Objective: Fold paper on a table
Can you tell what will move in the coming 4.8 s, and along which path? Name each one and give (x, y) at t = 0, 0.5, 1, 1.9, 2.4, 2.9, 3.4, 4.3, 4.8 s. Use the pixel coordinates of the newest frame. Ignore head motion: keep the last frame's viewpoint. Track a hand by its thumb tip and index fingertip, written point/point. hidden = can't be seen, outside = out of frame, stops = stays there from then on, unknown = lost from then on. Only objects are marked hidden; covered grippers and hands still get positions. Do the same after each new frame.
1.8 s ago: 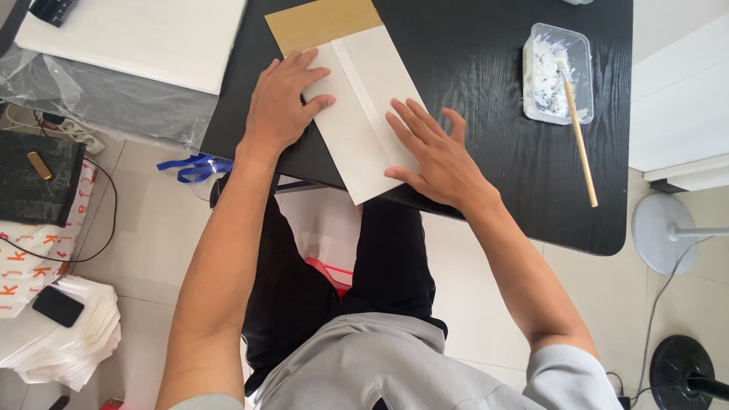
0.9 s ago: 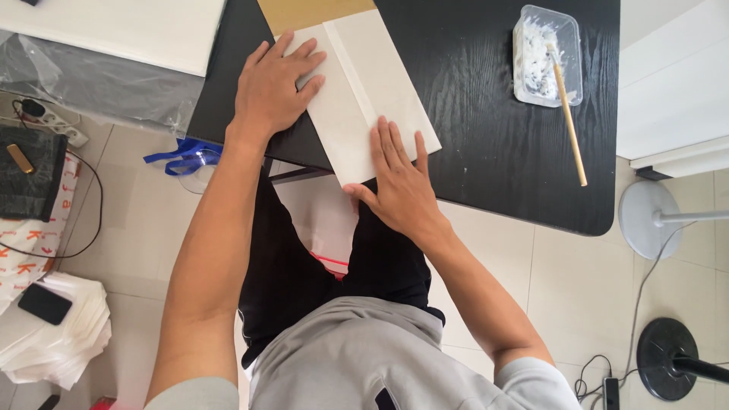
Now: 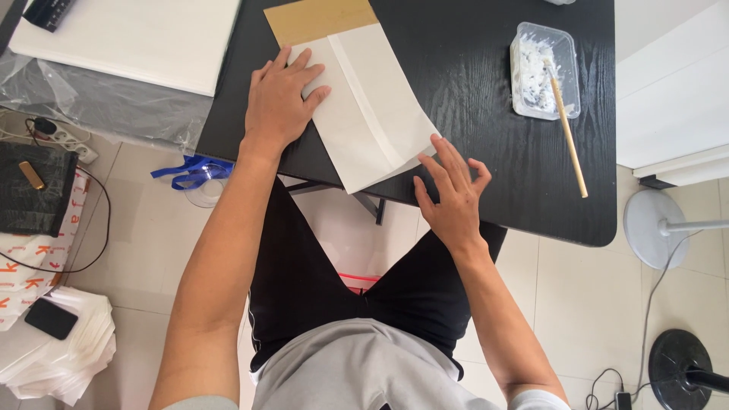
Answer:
left hand: (325, 87)/(321, 68) (325, 86)/(322, 67) (328, 80)/(324, 62) (337, 86)/(326, 67) (339, 95)/(327, 75) stops
right hand: (420, 173)/(419, 159) (417, 156)/(410, 152) (401, 151)/(406, 159) (400, 156)/(405, 162) (402, 156)/(403, 162) (403, 155)/(405, 162) stops

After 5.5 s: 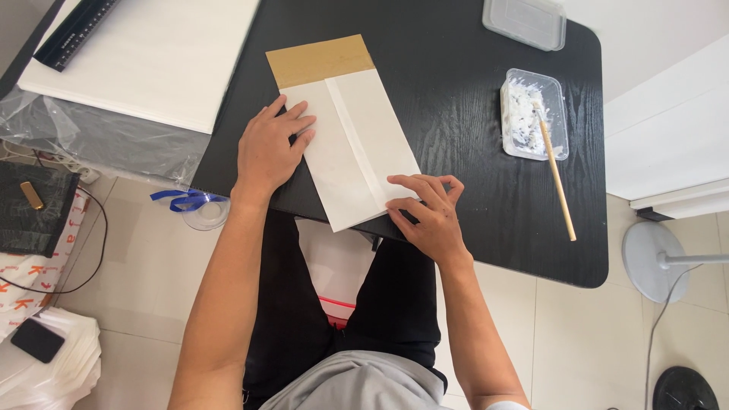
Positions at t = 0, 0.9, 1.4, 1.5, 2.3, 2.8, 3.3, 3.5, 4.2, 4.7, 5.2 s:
left hand: (312, 130)/(313, 120) (311, 130)/(312, 120) (311, 131)/(313, 121) (311, 130)/(313, 120) (312, 131)/(313, 121) (312, 130)/(313, 120) (312, 131)/(313, 120) (313, 133)/(314, 120) (313, 133)/(313, 121) (308, 135)/(313, 121) (331, 142)/(321, 126)
right hand: (389, 202)/(392, 208) (386, 207)/(391, 211) (386, 208)/(391, 214) (385, 208)/(390, 214) (389, 203)/(391, 212) (408, 194)/(406, 191) (390, 225)/(394, 204) (362, 239)/(375, 208) (338, 239)/(342, 210) (329, 223)/(336, 183) (324, 215)/(339, 175)

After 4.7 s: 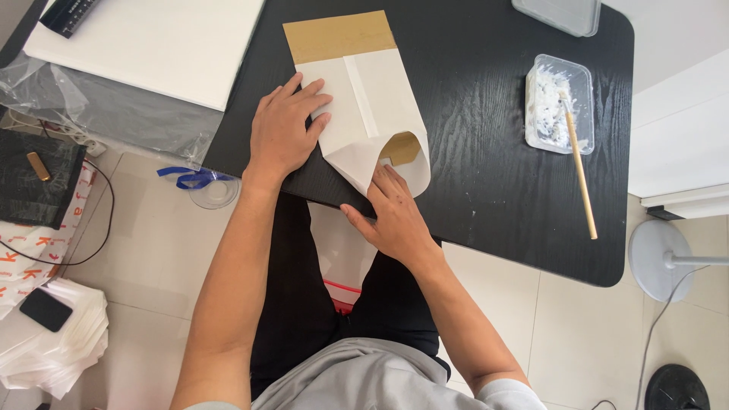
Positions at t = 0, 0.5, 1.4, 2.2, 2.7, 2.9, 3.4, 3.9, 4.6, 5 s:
left hand: (324, 114)/(329, 99) (349, 122)/(338, 105) (352, 136)/(341, 105) (348, 128)/(339, 109) (347, 132)/(349, 136) (351, 138)/(348, 144) (348, 143)/(340, 148) (349, 143)/(331, 149) stops
right hand: (343, 206)/(352, 165) (339, 198)/(356, 157) (339, 199)/(356, 155) (455, 112)/(442, 99) (411, 136)/(401, 119) (412, 146)/(401, 128) (414, 149)/(408, 132) (416, 146)/(414, 126) (417, 145)/(417, 125) (419, 147)/(419, 130)

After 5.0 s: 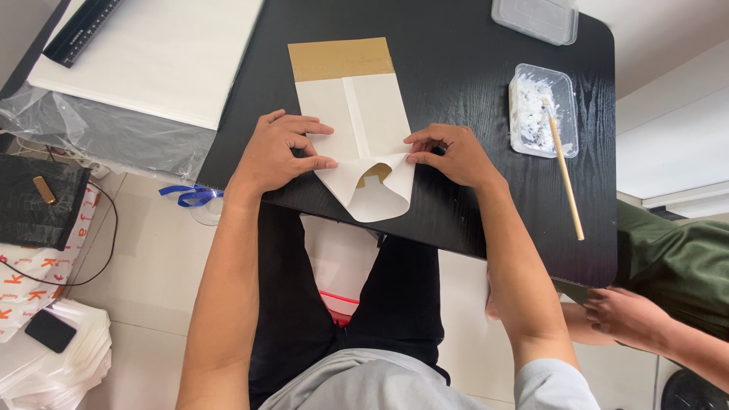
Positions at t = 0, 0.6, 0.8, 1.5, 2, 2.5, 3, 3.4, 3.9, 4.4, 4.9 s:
left hand: (339, 162)/(318, 168) (339, 165)/(319, 169) (339, 165)/(319, 169) (339, 165)/(318, 169) (336, 154)/(320, 158) (330, 144)/(318, 145) (326, 144)/(319, 145) (334, 150)/(337, 140) (331, 157)/(333, 145) (331, 164)/(328, 152) (330, 163)/(325, 155)
right hand: (407, 158)/(406, 142) (408, 162)/(406, 141) (408, 163)/(406, 141) (409, 167)/(405, 145) (408, 152)/(404, 142) (406, 145)/(404, 141) (406, 146)/(404, 143) (407, 150)/(392, 135) (398, 162)/(390, 147) (400, 160)/(398, 141) (402, 159)/(400, 145)

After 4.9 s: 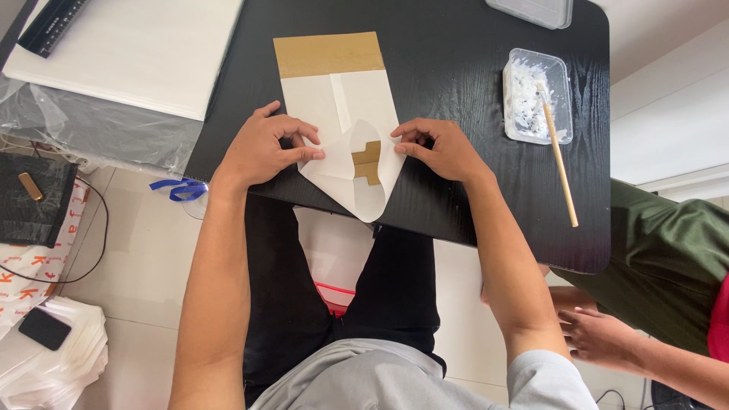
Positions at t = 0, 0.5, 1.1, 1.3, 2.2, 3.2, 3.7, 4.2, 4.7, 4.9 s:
white paper sleeve with brown cardboard insert: (342, 123) (337, 111) (338, 111) (339, 111) (339, 109) (343, 107) (336, 107) stops
left hand: (323, 154)/(318, 146) (316, 130)/(315, 127) (308, 130)/(307, 124) (307, 130)/(307, 120) (306, 129)/(305, 129) (363, 164)/(332, 89) (303, 147)/(306, 134) stops
right hand: (396, 148)/(395, 135) (395, 140)/(397, 135) (398, 140)/(398, 136) (398, 140)/(398, 134) (398, 136)/(389, 136) (392, 136)/(388, 127) (410, 119)/(400, 106) (339, 175)/(344, 146) (326, 163)/(326, 140) (325, 161)/(327, 138)

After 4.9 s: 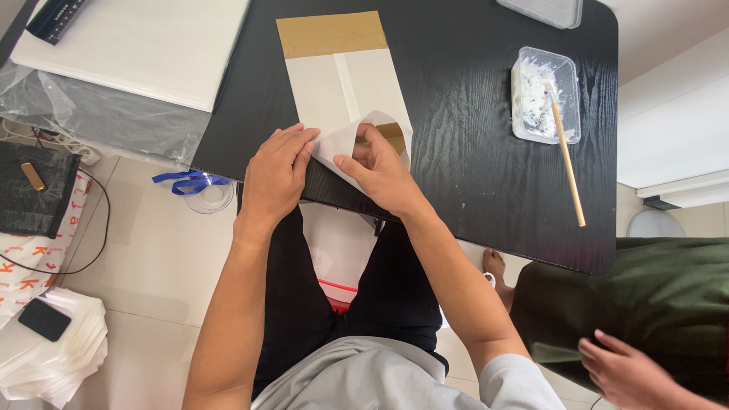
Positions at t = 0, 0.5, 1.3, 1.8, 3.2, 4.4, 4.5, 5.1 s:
right hand: (332, 158)/(334, 135) (344, 159)/(348, 133) (437, 116)/(427, 102) (409, 127)/(405, 120) stops

